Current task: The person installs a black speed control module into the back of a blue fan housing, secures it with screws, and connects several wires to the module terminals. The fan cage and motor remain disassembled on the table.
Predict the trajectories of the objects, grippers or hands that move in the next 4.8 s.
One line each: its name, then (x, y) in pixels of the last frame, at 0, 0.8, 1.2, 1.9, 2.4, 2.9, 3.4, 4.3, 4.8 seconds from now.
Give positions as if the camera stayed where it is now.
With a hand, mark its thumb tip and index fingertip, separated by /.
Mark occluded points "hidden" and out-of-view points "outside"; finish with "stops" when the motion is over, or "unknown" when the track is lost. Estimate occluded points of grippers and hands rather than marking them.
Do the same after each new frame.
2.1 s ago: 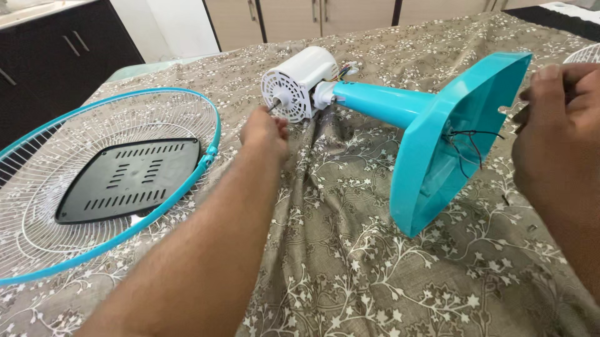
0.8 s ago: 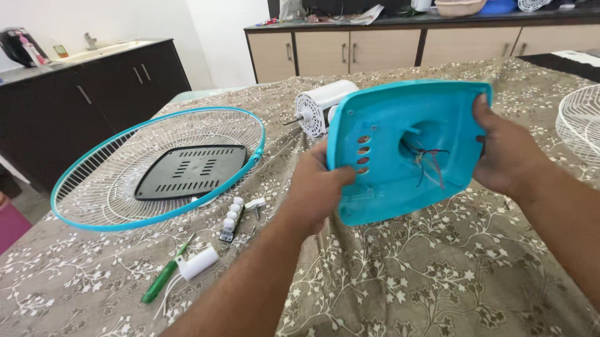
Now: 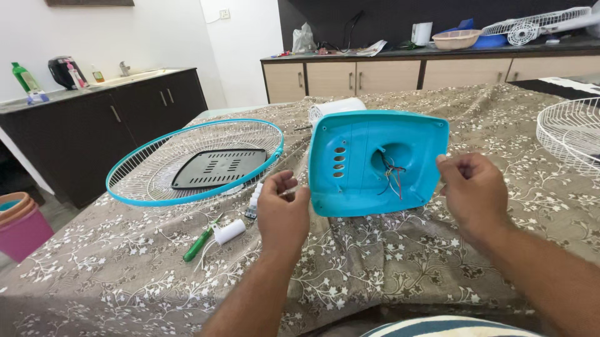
black speed switch module with white buttons: (254, 201) (270, 183) (258, 166) (363, 226) (353, 223) (348, 223) (350, 215) (329, 178) (327, 172)
left hand: (305, 188)/(292, 175) (277, 196)/(260, 187) (257, 177)/(248, 177) (337, 222)/(340, 236) (340, 226)/(355, 230) (339, 238)/(347, 225) (325, 208)/(257, 174) (318, 208)/(294, 193) (319, 210)/(294, 194)
right hand: (439, 160)/(443, 168) (356, 251)/(365, 247) (356, 233)/(369, 236) (376, 229)/(356, 203) (363, 230)/(354, 225) (368, 225)/(359, 222) (367, 219)/(362, 217) (338, 187)/(339, 181) (337, 176)/(337, 174)

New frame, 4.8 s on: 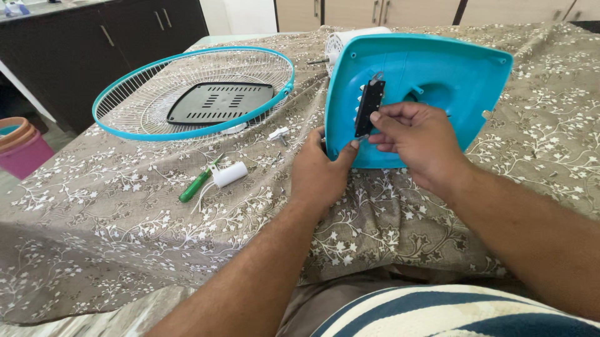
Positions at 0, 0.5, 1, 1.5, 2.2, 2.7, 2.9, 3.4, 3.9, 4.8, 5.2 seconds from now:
right hand: (376, 117)/(375, 117) (375, 116)/(373, 115) (375, 117)/(374, 117) (376, 117)/(374, 114) (375, 119)/(375, 115) (376, 124)/(376, 120) (376, 123)/(374, 121) (376, 121)/(375, 118) (372, 132)/(376, 121) (367, 133)/(388, 87) (367, 136)/(387, 86)

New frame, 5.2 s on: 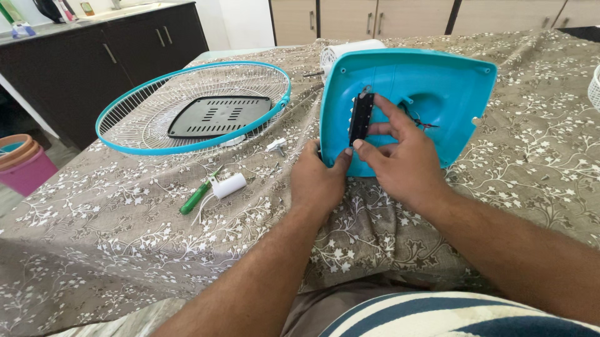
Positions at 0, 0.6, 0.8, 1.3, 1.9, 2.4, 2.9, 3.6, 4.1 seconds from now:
small metal screw: (275, 172) (275, 172) (275, 172) (275, 172) hidden hidden hidden (313, 191) hidden
left hand: (350, 151)/(329, 150) (349, 151)/(327, 146) (349, 152)/(327, 147) (347, 150)/(320, 141) (286, 158)/(279, 155) (280, 200)/(280, 192) (284, 192)/(281, 194) (310, 188)/(301, 193) (257, 178)/(251, 173)
right hand: (358, 147)/(376, 98) (352, 155)/(381, 96) (348, 154)/(379, 91) (357, 156)/(393, 99) (334, 188)/(338, 186) (319, 215)/(320, 206) (323, 210)/(321, 199) (333, 198)/(329, 194) (331, 200)/(329, 197)

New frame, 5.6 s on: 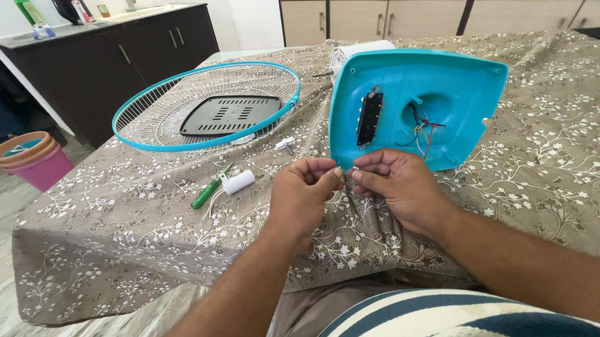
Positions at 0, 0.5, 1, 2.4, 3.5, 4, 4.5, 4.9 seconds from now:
small metal screw: (351, 170) (379, 127) (373, 90) hidden hidden (373, 92) (377, 90) (377, 90)
small metal screw: (337, 168) (309, 132) (313, 137) (321, 140) (335, 144) (343, 147) (364, 154) (371, 160)
left hand: (339, 171)/(336, 167) (311, 134)/(313, 135) (314, 139)/(314, 141) (321, 141)/(325, 145) (341, 142)/(348, 152) (346, 148)/(348, 150) (364, 156)/(354, 150) (374, 170)/(360, 158)
right hand: (359, 175)/(356, 165) (385, 132)/(383, 127) (375, 96)/(377, 94) (368, 97)/(363, 88) (370, 100)/(365, 89) (373, 100)/(373, 80) (376, 154)/(362, 167) (376, 159)/(369, 165)

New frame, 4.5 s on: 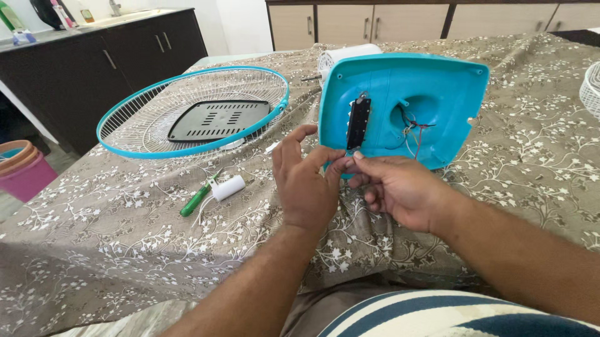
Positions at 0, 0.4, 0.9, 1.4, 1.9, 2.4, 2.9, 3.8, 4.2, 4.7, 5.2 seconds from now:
green screwdriver: (200, 196) (200, 196) (200, 196) (200, 196) (200, 196) (200, 196) (200, 196) (200, 196) (186, 188) (353, 170) (387, 167)
left hand: (351, 159)/(340, 154) (361, 173)/(346, 162) (351, 170)/(341, 149) (350, 171)/(339, 150) (350, 173)/(339, 148) (351, 174)/(339, 147) (353, 173)/(339, 146) (189, 184)/(184, 174) (178, 200)/(176, 198) (337, 200)/(341, 191) (352, 156)/(298, 119)
right hand: (362, 157)/(349, 170) (362, 162)/(356, 168) (354, 157)/(352, 166) (355, 156)/(352, 161) (352, 154)/(349, 161) (351, 155)/(349, 161) (355, 156)/(350, 161) (336, 186)/(349, 196) (341, 198)/(346, 202) (353, 177)/(323, 173) (391, 158)/(382, 183)

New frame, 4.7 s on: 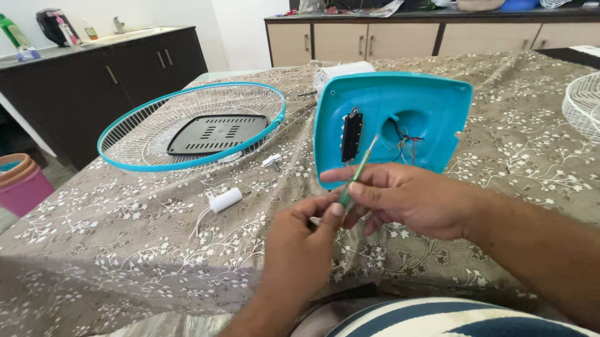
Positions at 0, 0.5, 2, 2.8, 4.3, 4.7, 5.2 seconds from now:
green screwdriver: (352, 182) (385, 179) (375, 189) (377, 180) (372, 184) stops
left hand: (338, 210)/(341, 202) (351, 168)/(298, 132) (350, 169)/(330, 152) (347, 164)/(330, 152) stops
right hand: (352, 188)/(323, 185) (389, 170)/(381, 194) (378, 190)/(366, 197) (374, 172)/(372, 181) (367, 174)/(369, 185) (371, 173)/(362, 182) (371, 175)/(366, 182)

